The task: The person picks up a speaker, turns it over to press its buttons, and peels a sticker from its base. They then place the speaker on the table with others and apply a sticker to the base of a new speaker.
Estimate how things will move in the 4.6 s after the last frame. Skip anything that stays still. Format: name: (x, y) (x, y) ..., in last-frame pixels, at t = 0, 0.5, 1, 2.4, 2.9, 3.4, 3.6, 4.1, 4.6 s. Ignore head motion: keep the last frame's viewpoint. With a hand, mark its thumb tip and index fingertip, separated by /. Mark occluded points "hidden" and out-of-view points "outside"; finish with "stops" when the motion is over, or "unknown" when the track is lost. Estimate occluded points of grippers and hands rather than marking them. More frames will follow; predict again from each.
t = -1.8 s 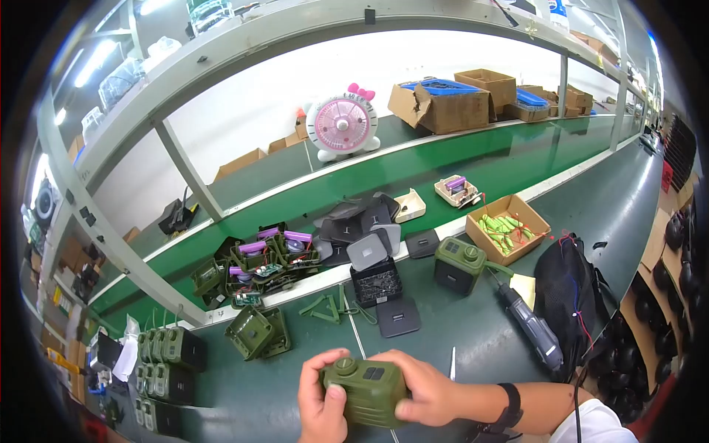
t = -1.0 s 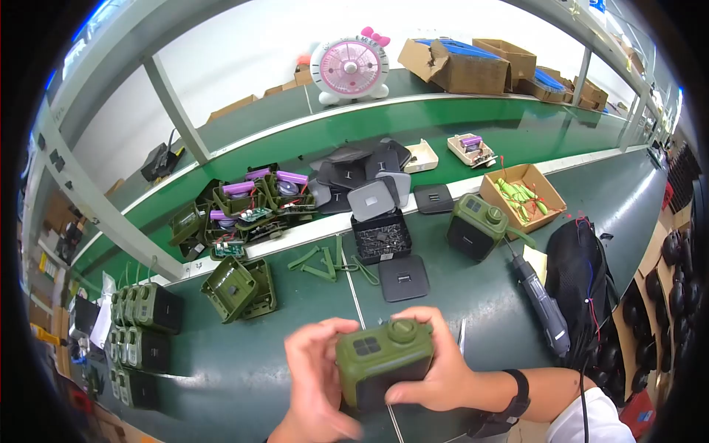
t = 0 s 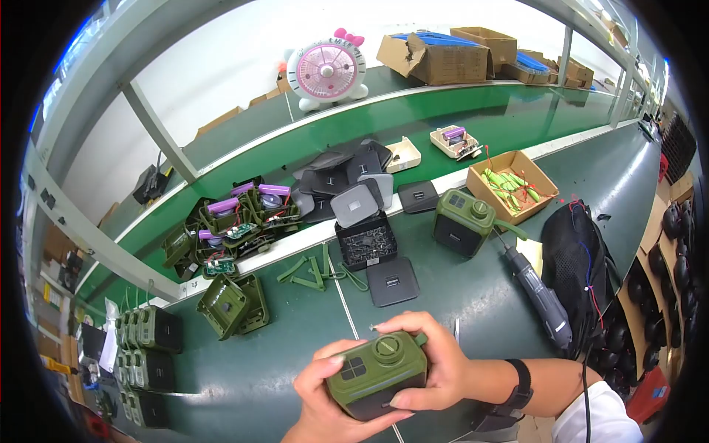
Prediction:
green portable speaker with strap: (377, 374) (353, 367) (345, 356) (117, 416) outside (290, 370) (314, 367) (317, 338) (341, 386)
left hand: (406, 410)/(337, 366) (372, 416)/(318, 332) (329, 378)/(335, 327) unknown
right hand: (390, 402)/(383, 325) (413, 392)/(376, 307) (371, 401)/(368, 302) (391, 425)/(379, 297) unknown

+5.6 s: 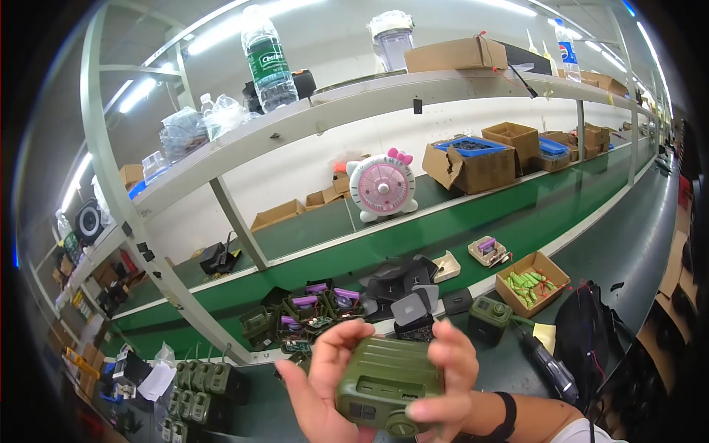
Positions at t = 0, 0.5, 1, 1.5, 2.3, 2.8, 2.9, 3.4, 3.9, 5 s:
green portable speaker with strap: (390, 384) (418, 387) (419, 397) (413, 386) (416, 394) (418, 392) (413, 391) (396, 381) (384, 366) (389, 370)
left hand: (265, 361)/(356, 321) (418, 380)/(395, 340) outside/(370, 383) (405, 420)/(371, 384) outside/(388, 381) outside/(366, 378) outside/(357, 365) (295, 387)/(357, 345) (286, 338)/(365, 321) (303, 338)/(365, 326)
right hand: outside/(412, 403) (405, 425)/(448, 356) outside/(444, 359) (398, 434)/(442, 330) outside/(444, 307) outside/(436, 305) (430, 439)/(422, 309) (419, 388)/(399, 294) (412, 358)/(389, 300) (425, 358)/(396, 303)

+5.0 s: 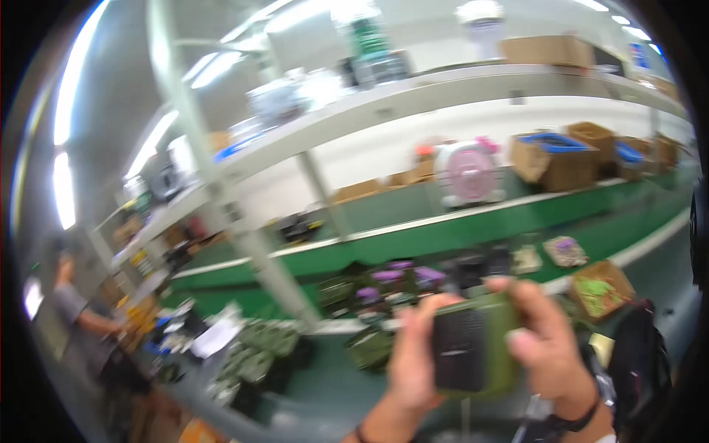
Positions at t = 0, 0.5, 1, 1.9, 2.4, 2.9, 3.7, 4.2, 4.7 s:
green portable speaker with strap: (476, 346) (483, 350) (487, 398) (504, 398) (492, 417) (485, 414) (483, 416) (493, 404) (492, 404)
left hand: (398, 307)/(458, 302) (469, 398)/(453, 325) (387, 346)/(471, 319) (477, 410)/(465, 365) (464, 423)/(485, 387) (458, 430)/(471, 387) (449, 422)/(472, 389) (468, 414)/(476, 398) outside/(466, 375)
right hand: (513, 336)/(495, 280) (534, 337)/(507, 280) (516, 441)/(544, 331) (535, 351)/(494, 368) (507, 431)/(494, 397) outside/(485, 398) outside/(481, 398) (509, 395)/(491, 383) (524, 359)/(485, 382)

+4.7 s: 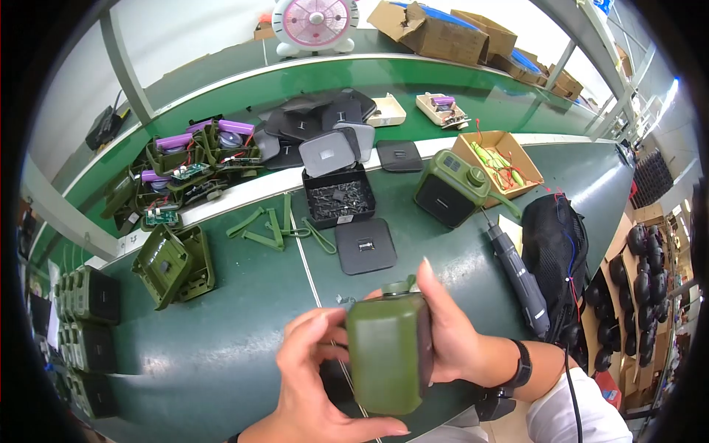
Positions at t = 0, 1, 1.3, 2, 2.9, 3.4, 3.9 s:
green portable speaker with strap: (389, 351) (370, 351) (365, 353) (384, 343) (397, 368) (376, 375) (376, 378)
left hand: (398, 431)/(320, 305) (390, 434)/(302, 328) (376, 427)/(306, 324) (375, 408)/(337, 313) (394, 425)/(368, 348) (358, 419)/(337, 331) (366, 421)/(334, 336)
right hand: (424, 258)/(359, 303) (428, 401)/(359, 275) (412, 423)/(368, 266) (413, 404)/(392, 248) (416, 413)/(391, 308) (400, 394)/(367, 348) (401, 400)/(369, 353)

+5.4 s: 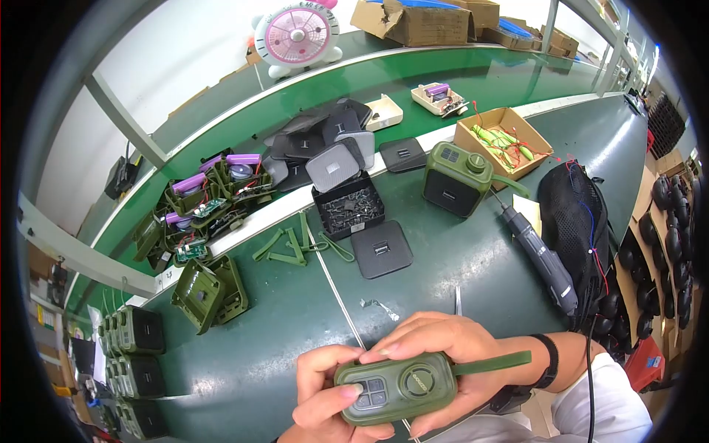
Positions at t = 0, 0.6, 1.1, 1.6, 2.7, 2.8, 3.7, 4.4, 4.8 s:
green portable speaker with strap: (395, 389) (395, 383) (396, 379) (395, 369) (385, 348) (379, 350) (381, 344) (381, 342) (395, 342)
left hand: (403, 432)/(348, 381) (392, 433)/(348, 377) (392, 430)/(364, 380) (400, 401)/(376, 360) (368, 428)/(332, 302) (356, 428)/(330, 304) (328, 390)/(327, 318) (353, 374)/(338, 307) (429, 398)/(347, 314)
right hand: (408, 430)/(381, 352) (412, 433)/(389, 348) (407, 429)/(394, 343) (405, 418)/(389, 333) (439, 363)/(392, 264) (432, 358)/(387, 272) (426, 311)/(391, 304) (413, 335)/(393, 275) (396, 319)/(375, 280)

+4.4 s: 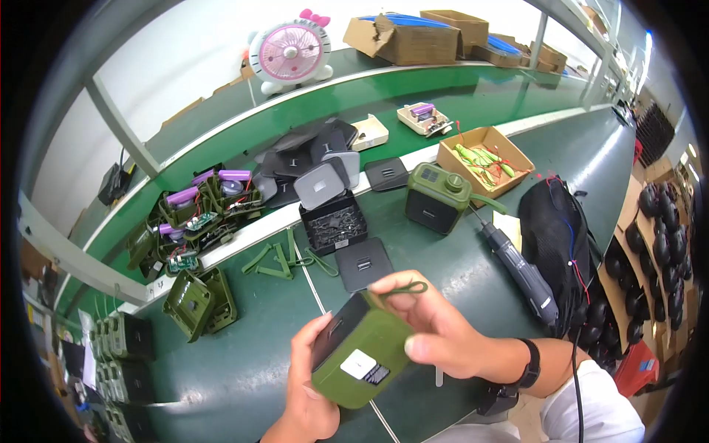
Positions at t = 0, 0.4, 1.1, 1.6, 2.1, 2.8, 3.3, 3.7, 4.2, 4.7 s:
green portable speaker with strap: (361, 350) (376, 351) (373, 379) (345, 367) (355, 358) (350, 375) (348, 368) (342, 358) stops
green portable speaker with strap: (131, 381) (131, 381) (131, 381) (131, 381) (131, 381) (135, 399) (182, 371) (243, 378) stops
left hand: (334, 378)/(322, 317) (409, 403)/(330, 325) (413, 428)/(306, 359) (369, 400)/(308, 356) (245, 382)/(187, 340) (121, 409)/(115, 399) (151, 367)/(174, 367) (208, 354)/(228, 356) stops
right hand: (391, 343)/(373, 289) (376, 329)/(357, 293) (375, 357)/(356, 334) (371, 395)/(349, 320) (367, 393)/(364, 333) (365, 396)/(348, 346) (358, 387)/(339, 342) (356, 376)/(335, 329) stops

